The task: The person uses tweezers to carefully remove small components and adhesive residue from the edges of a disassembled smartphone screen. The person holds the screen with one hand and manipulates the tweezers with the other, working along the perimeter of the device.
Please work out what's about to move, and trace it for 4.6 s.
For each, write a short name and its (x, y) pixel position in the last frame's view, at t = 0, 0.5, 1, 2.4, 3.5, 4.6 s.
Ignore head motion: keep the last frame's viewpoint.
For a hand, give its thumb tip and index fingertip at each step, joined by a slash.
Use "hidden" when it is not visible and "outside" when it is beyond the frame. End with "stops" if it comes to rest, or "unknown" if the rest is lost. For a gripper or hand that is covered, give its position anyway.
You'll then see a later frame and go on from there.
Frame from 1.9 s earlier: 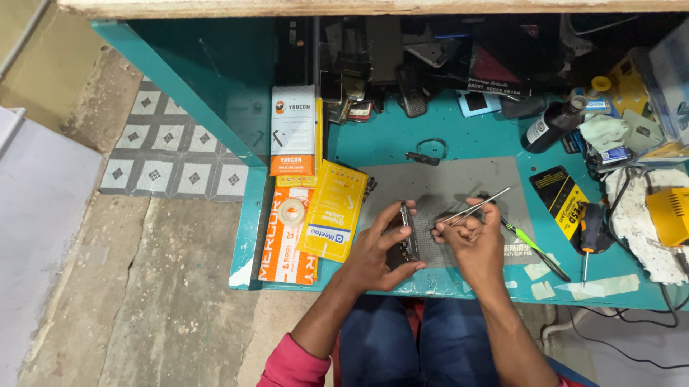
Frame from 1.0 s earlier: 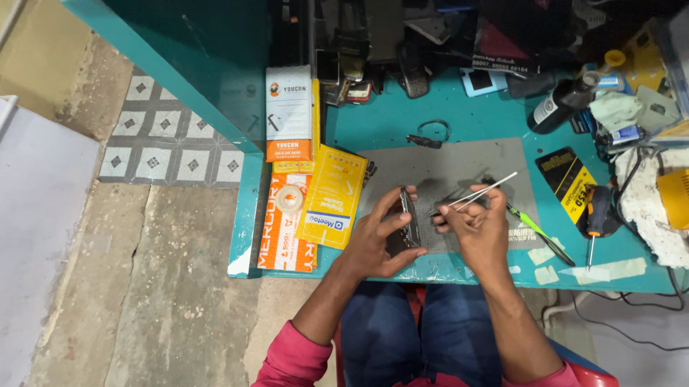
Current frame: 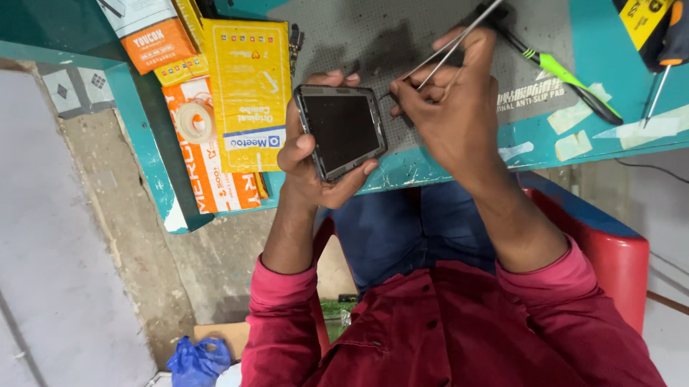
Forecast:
metal tweezers: (450, 45) (433, 60) (421, 65) (430, 93) (434, 98) (427, 102)
left hand: (381, 159)/(308, 138) (376, 159)/(305, 130) (375, 170)/(307, 128) (310, 147)/(322, 90) (347, 163)/(304, 91) (371, 166)/(302, 123)
right hand: (398, 79)/(441, 50) (394, 81)/(434, 57) (393, 85)/(423, 54) (395, 109)/(428, 81) (398, 115)/(429, 86) (392, 116)/(424, 89)

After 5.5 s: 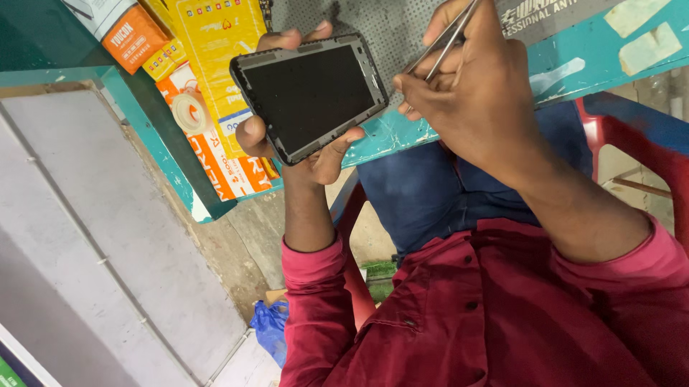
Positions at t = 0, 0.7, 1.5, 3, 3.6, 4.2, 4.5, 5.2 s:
metal tweezers: (448, 39) (448, 43) (438, 47) (444, 43) (443, 42) (440, 40) (442, 39) (432, 44)

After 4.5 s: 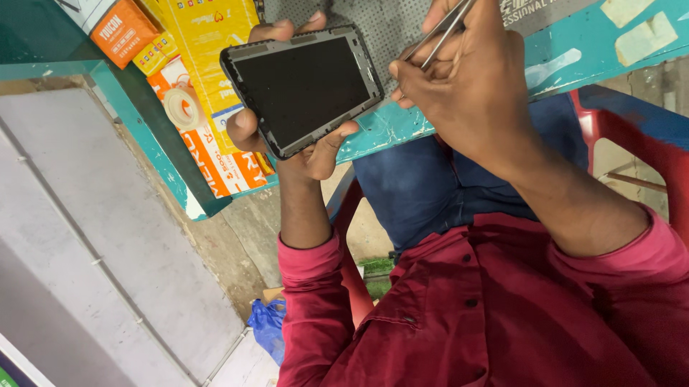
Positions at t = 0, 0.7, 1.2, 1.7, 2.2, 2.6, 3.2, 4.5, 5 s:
black smartphone frame: (303, 89) (301, 90) (299, 91) (296, 91) (295, 89) (294, 93) (283, 105) (270, 108) (277, 108)
metal tweezers: (441, 31) (431, 36) (430, 39) (430, 44) (439, 53) (457, 37) outside outside outside
left hand: (368, 130)/(253, 109) (367, 131)/(252, 111) (368, 132)/(252, 111) (365, 132)/(248, 107) (363, 130)/(244, 105) (362, 129)/(245, 108) (356, 137)/(241, 125) (346, 139)/(228, 131) (350, 140)/(235, 128)
right hand: (403, 57)/(435, 16) (396, 62)/(427, 22) (393, 65)/(425, 23) (395, 69)/(422, 15) (417, 78)/(438, 21) (433, 59)/(460, 7) (427, 65)/outside (457, 37)/(476, 10) (458, 27)/(482, 4)

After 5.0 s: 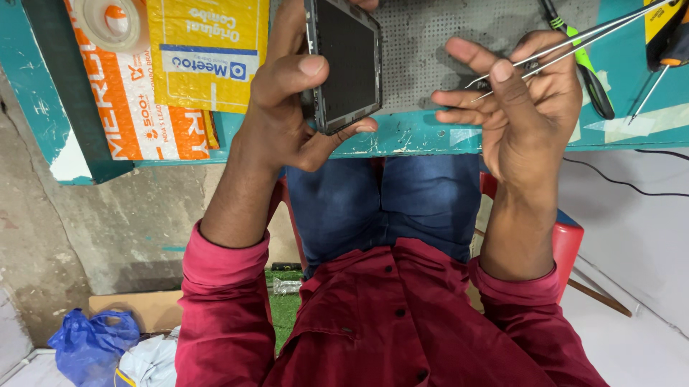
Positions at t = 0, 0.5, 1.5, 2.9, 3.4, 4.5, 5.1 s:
black smartphone frame: (344, 62) (348, 65) (361, 71) (367, 52) (385, 51) (333, 58) (301, 64)
metal tweezers: (565, 47) (553, 80) (551, 125) (466, 170) (459, 170) (460, 165) (458, 162)
left hand: (383, 128)/(323, 65) (384, 136)/(325, 74) (382, 134)/(362, 17) (387, 115)/(303, 33) (406, 121)/(315, 34) (350, 115)/(306, 33) (326, 139)/(298, 78)
right hand: (504, 63)/(521, 53) (472, 117)/(489, 107) (471, 128)/(490, 101) (448, 173)/(461, 151) (442, 172)/(454, 145) stops

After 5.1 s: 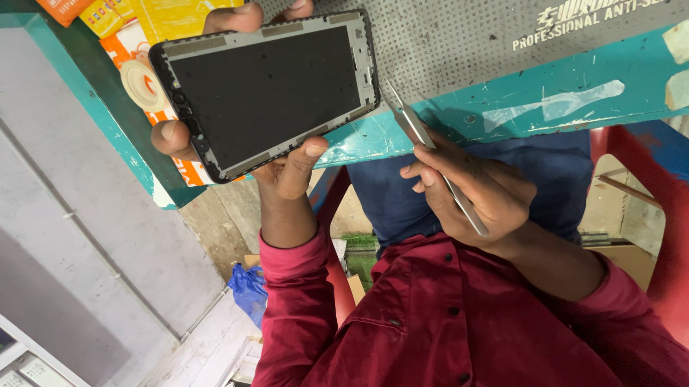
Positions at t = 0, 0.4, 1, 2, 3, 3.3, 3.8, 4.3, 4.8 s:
metal tweezers: (436, 161) (433, 157) (434, 148) (437, 156) (429, 149) (444, 156) (433, 159) stops
left hand: (319, 146)/(260, 110) (320, 147)/(269, 108) (320, 147)/(269, 110) (322, 146)/(268, 108) (328, 153)/(301, 111) (329, 151)/(303, 112) (327, 152)/(299, 110) stops
right hand: (421, 168)/(422, 142) (418, 167)/(418, 138) (423, 155)/(420, 129) (425, 163)/(422, 138) (417, 157)/(414, 130) (432, 162)/(427, 135) (422, 163)/(418, 138) stops

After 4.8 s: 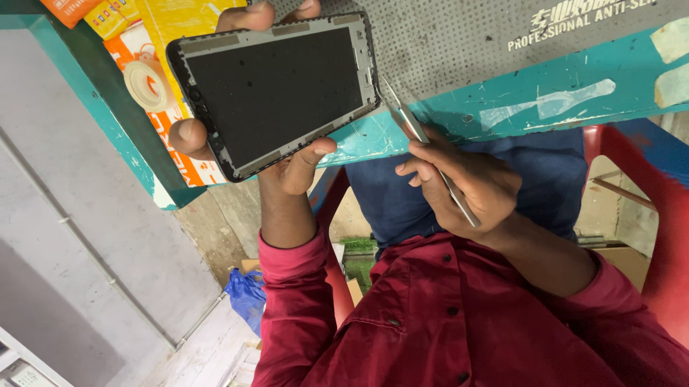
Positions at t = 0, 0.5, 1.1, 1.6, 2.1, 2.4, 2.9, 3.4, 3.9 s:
metal tweezers: (430, 154) (432, 150) (436, 156) (434, 151) (432, 149) (430, 135) (441, 151) stops
right hand: (418, 160)/(416, 138) (419, 156)/(420, 133) (425, 158)/(422, 137) (422, 158)/(421, 135) (419, 154)/(418, 129) (421, 146)/(418, 119) (428, 157)/(425, 140) stops

